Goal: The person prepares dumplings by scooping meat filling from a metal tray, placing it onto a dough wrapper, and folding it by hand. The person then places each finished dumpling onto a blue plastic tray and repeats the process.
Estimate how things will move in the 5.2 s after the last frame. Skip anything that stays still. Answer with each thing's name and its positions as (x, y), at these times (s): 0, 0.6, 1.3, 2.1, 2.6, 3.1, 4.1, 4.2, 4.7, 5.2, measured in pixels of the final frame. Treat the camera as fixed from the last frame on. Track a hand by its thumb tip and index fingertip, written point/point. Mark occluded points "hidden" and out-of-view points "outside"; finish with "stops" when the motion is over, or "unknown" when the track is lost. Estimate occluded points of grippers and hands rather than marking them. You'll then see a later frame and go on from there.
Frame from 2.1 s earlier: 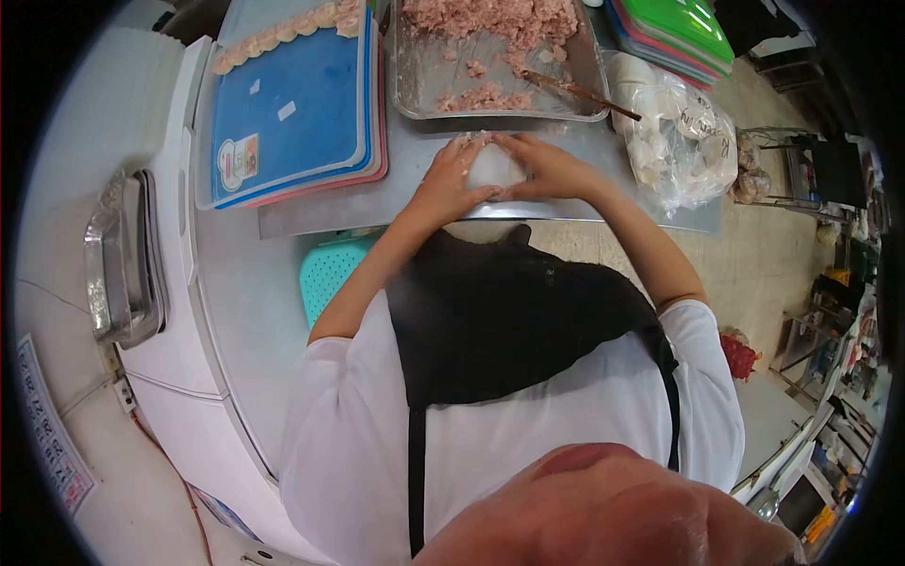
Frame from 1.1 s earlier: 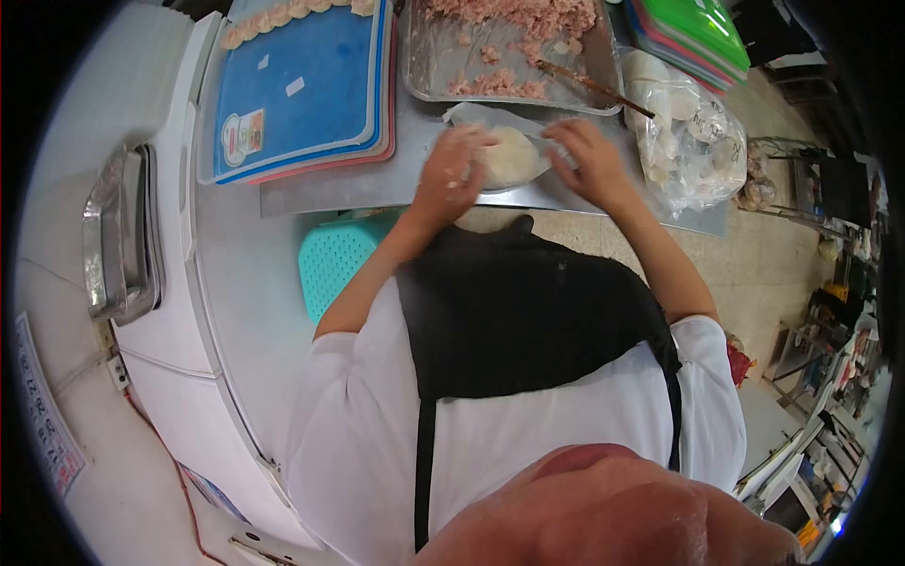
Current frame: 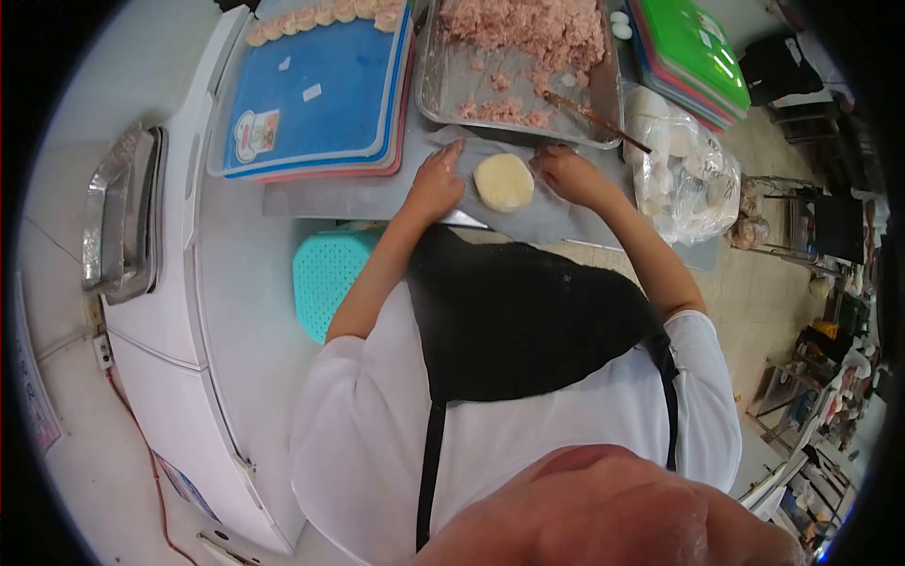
wooden-handled metal spreader: (595, 120) (595, 120) (595, 120) (595, 120) (595, 120) (595, 120) (595, 120) (595, 120) (595, 120) (601, 94)
thin stack of round dough wrappers: hidden hidden (548, 145) (472, 98) (495, 86) (481, 142) (558, 151) (541, 165) (510, 176) (509, 177)
left hand: (459, 180)/(465, 141) (492, 209)/(492, 151) (516, 214)/(515, 154) (415, 67)/(490, 60) (411, 56)/(495, 47) (434, 54)/(519, 54) (424, 93)/(471, 99) (441, 113)/(474, 123) (499, 185)/(498, 155) (516, 175)/(510, 172)
right hand: (544, 171)/(534, 161) (508, 211)/(504, 182) (566, 128)/(548, 118) (490, 110)/(471, 95) (500, 83)/(480, 63) (511, 126)/(495, 101) (558, 135)/(556, 112) (538, 143)/(536, 122) (554, 136)/(555, 120) (617, 101)/(611, 95)

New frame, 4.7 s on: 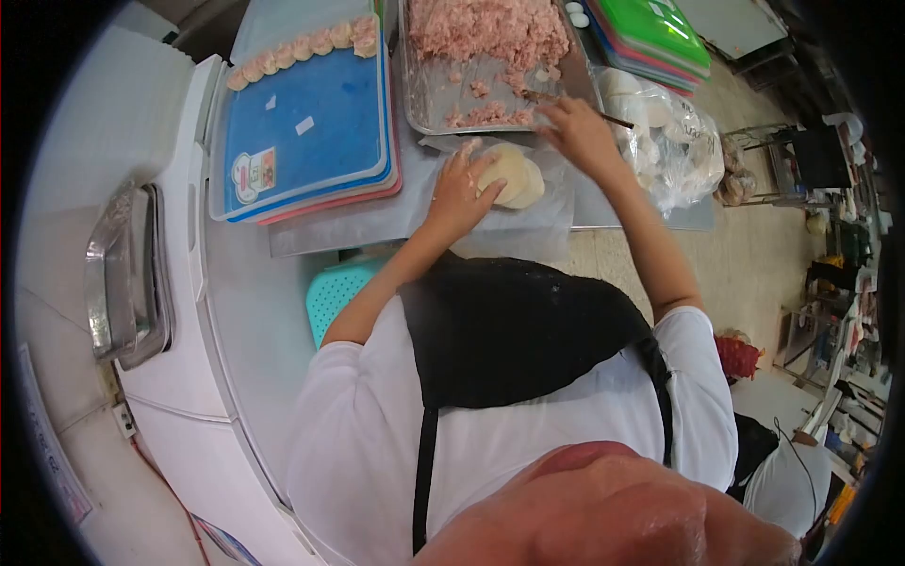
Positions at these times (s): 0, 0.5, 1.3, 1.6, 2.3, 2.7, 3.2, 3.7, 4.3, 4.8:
wooden-handled metal spreader: (574, 106) (585, 81) (550, 113) (533, 110) (572, 76) (552, 69) (504, 111) (598, 62) (591, 88) (623, 61)
dumpling wrapper with meat filling: hidden (508, 165) (462, 152) (423, 101) (476, 65) (457, 61) (412, 87) (493, 66) (492, 78) (515, 67)
left hand: (503, 184)/(496, 156) (516, 171)/(510, 170) (445, 146)/(447, 136) (406, 96)/(406, 88) (422, 41)/(477, 33) (409, 42)/(454, 34) (443, 95)/(413, 68) (532, 88)/(512, 67) (530, 92)/(495, 65) (547, 86)/(530, 59)
right hand: (544, 128)/(541, 113) (592, 85)/(585, 81) (544, 115)/(549, 117) (531, 110)/(534, 110) (581, 91)/(576, 80) (567, 83)/(566, 75) (505, 109)/(510, 113) (608, 73)/(596, 60) (591, 85)/(590, 81) (626, 75)/(616, 60)

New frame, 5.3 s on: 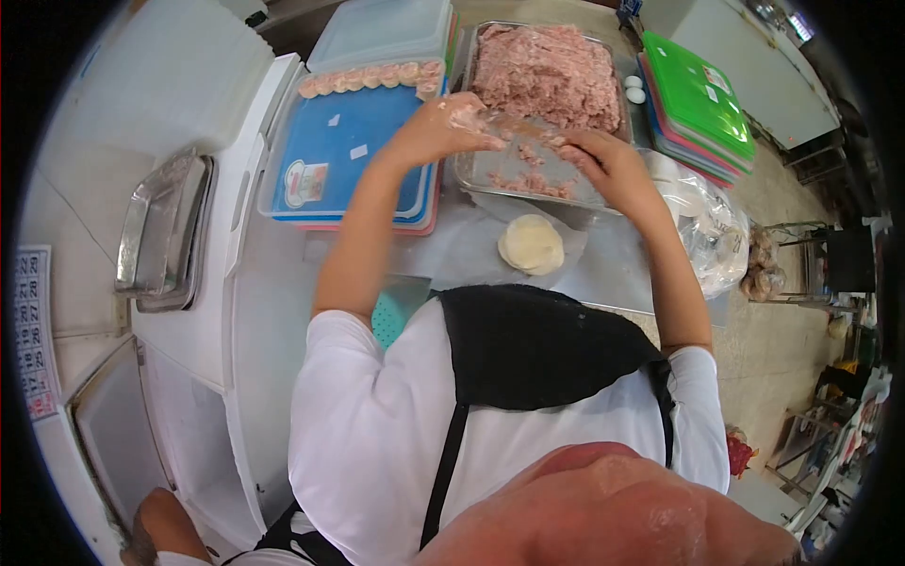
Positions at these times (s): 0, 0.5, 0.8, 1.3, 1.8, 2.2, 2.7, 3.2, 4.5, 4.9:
wooden-handled metal spreader: (546, 137) (604, 164) (601, 164) (588, 185) (583, 170) (571, 179) (595, 158) (596, 153) (631, 149) (563, 135)
dumpling wrapper with meat filling: (468, 119) (399, 95) (407, 88) stops
dumpling wrapper with meat filling: hidden hidden hidden hidden (535, 234) (520, 194) (535, 124) (532, 125) (555, 142) (482, 125)
left hand: (494, 145)/(479, 111) (403, 98)/(387, 62) (413, 89)/(400, 49) (497, 157)/(500, 143) (533, 243)/(529, 235) (506, 182)/(508, 177) (495, 94)/(537, 96) (510, 98)/(536, 96) (579, 168)/(561, 135) (511, 145)/(493, 112)
right hand: (573, 154)/(572, 138) (620, 192)/(621, 188) (604, 166)/(605, 174) (601, 177)/(610, 181) (585, 171)/(589, 173) (579, 176)/(577, 180) (607, 170)/(608, 161) (615, 165)/(611, 148) (651, 168)/(642, 152) (598, 152)/(589, 133)

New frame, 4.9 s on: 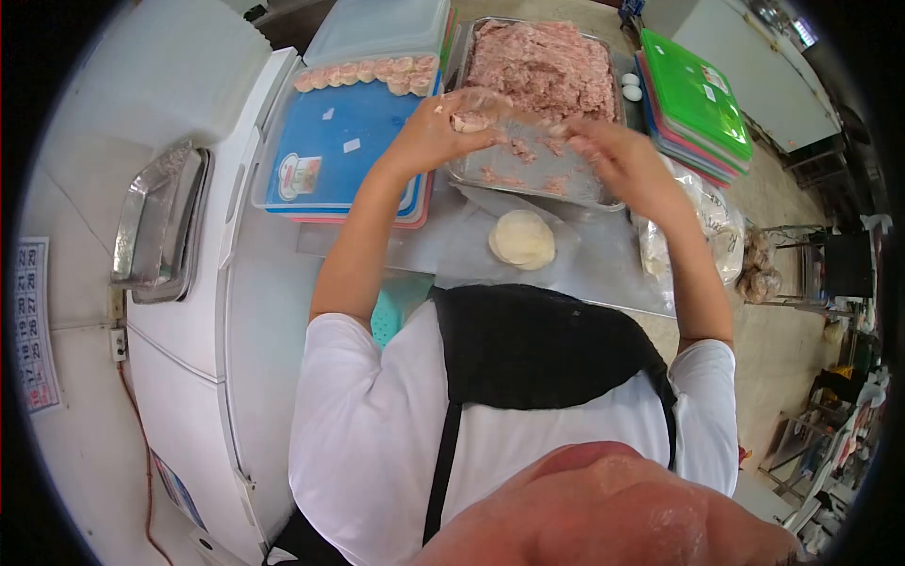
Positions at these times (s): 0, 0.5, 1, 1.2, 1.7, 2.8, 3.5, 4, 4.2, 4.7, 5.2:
wooden-handled metal spreader: (552, 129) (584, 144) (563, 142) (565, 149) (588, 155) (585, 194) (543, 159) (558, 133) (574, 145) (589, 140) (598, 148)
dumpling wrapper with meat filling: (471, 119) (343, 98) (376, 90) stops
dumpling wrapper with meat filling: hidden hidden hidden hidden hidden (529, 226) (483, 216) (516, 124) (512, 120) (526, 112) (560, 137)
left hand: (499, 140)/(483, 106) (348, 100)/(352, 79) (382, 95)/(366, 57) (386, 96)/(372, 56) (366, 95)/(362, 60) (528, 239)/(527, 233) (483, 205)/(497, 205) (478, 96)/(508, 96) (464, 89)/(507, 90) (501, 80)/(523, 82) (579, 156)/(578, 124)
right hand: (586, 146)/(578, 127) (588, 157)/(586, 147) (570, 157)/(569, 148) (572, 165)/(572, 157) (588, 166)/(587, 155) (597, 194)/(599, 193) (547, 164)/(557, 168) (567, 138)/(555, 141) (586, 158)/(581, 143) (613, 155)/(606, 137) (632, 162)/(619, 155)

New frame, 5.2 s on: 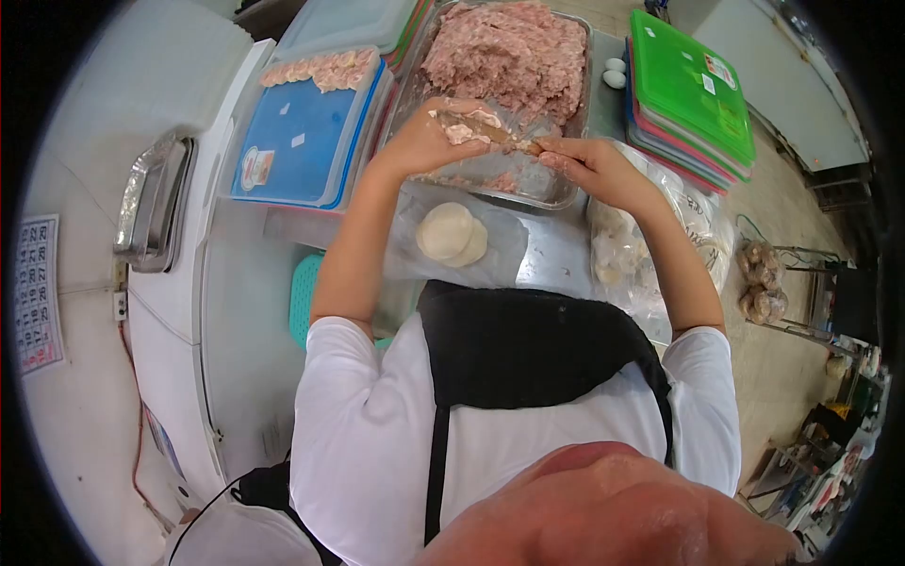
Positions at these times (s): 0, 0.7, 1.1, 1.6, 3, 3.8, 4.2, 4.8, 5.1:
wooden-handled metal spreader: (511, 140) (509, 141) (510, 104) (472, 125) (536, 134) (553, 187) (550, 184) (446, 170) (466, 128)
dumpling wrapper with meat filling: (464, 130) (457, 122) (419, 106) (308, 102) (310, 85) stops
dumpling wrapper with meat filling: hidden hidden hidden hidden hidden (452, 220) (421, 208) (387, 227) (414, 145)
left hand: (483, 150)/(490, 114) (488, 148)/(485, 114) (444, 131)/(431, 87) (283, 92)/(322, 87) (301, 77)/(301, 54) (455, 238)/(454, 225) (408, 199)/(415, 196) (386, 215)/(402, 207) (384, 125)/(413, 120)
right hand: (549, 155)/(541, 147) (547, 155)/(538, 140) (527, 130)/(527, 113) (481, 146)/(486, 130) (557, 144)/(567, 144) (563, 183)/(570, 183) (563, 180)/(567, 181) (447, 173)/(457, 173) (467, 143)/(470, 143)

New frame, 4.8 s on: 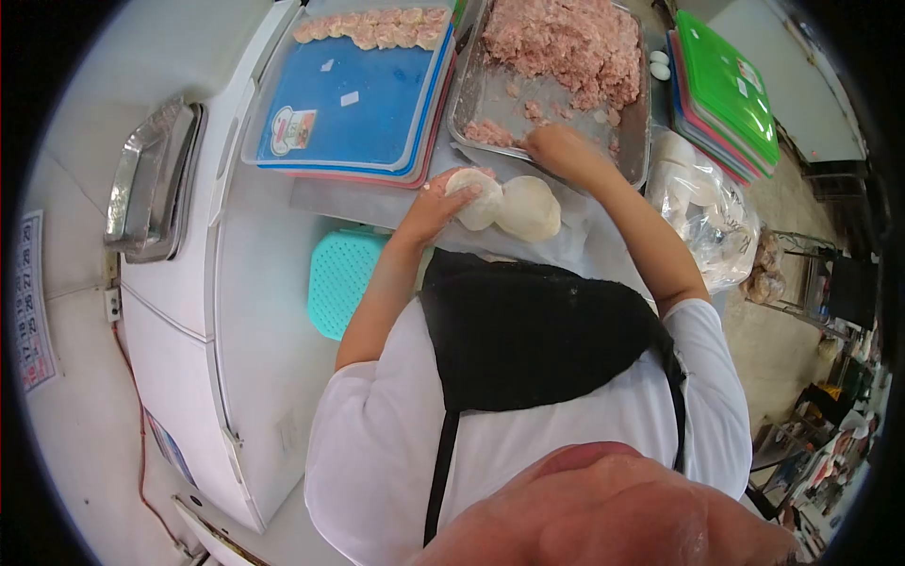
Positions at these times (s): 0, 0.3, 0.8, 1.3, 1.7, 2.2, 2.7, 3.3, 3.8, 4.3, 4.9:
wooden-handled metal spreader: (525, 143) (564, 104) (598, 107) (612, 121) (621, 118) (650, 116) (610, 112) (577, 103) (468, 95) (584, 131) (598, 105)
dumpling wrapper with meat filling: (474, 198) (511, 113) (536, 85) (535, 105) (567, 101) (612, 96) (566, 101) (491, 97) (342, 85) (331, 45) (341, 40)
left hand: (476, 185)/(489, 177) (482, 87)/(509, 87) (492, 47)/(529, 49) (511, 78)/(526, 73) (513, 60)/(543, 66) (608, 107)/(604, 64) (568, 114)/(553, 93) (512, 118)/(495, 79) (387, 105)/(385, 78) (348, 49)/(328, 18) (429, 74)/(421, 39)
right hand: (528, 146)/(534, 147) (568, 119)/(562, 119) (619, 134)/(617, 118) (625, 130)/(624, 118) (650, 141)/(646, 127) (674, 134)/(659, 123) (648, 131)/(641, 118) (618, 127)/(612, 103) (504, 119)/(503, 104) (592, 154)/(595, 145) (604, 115)/(601, 107)

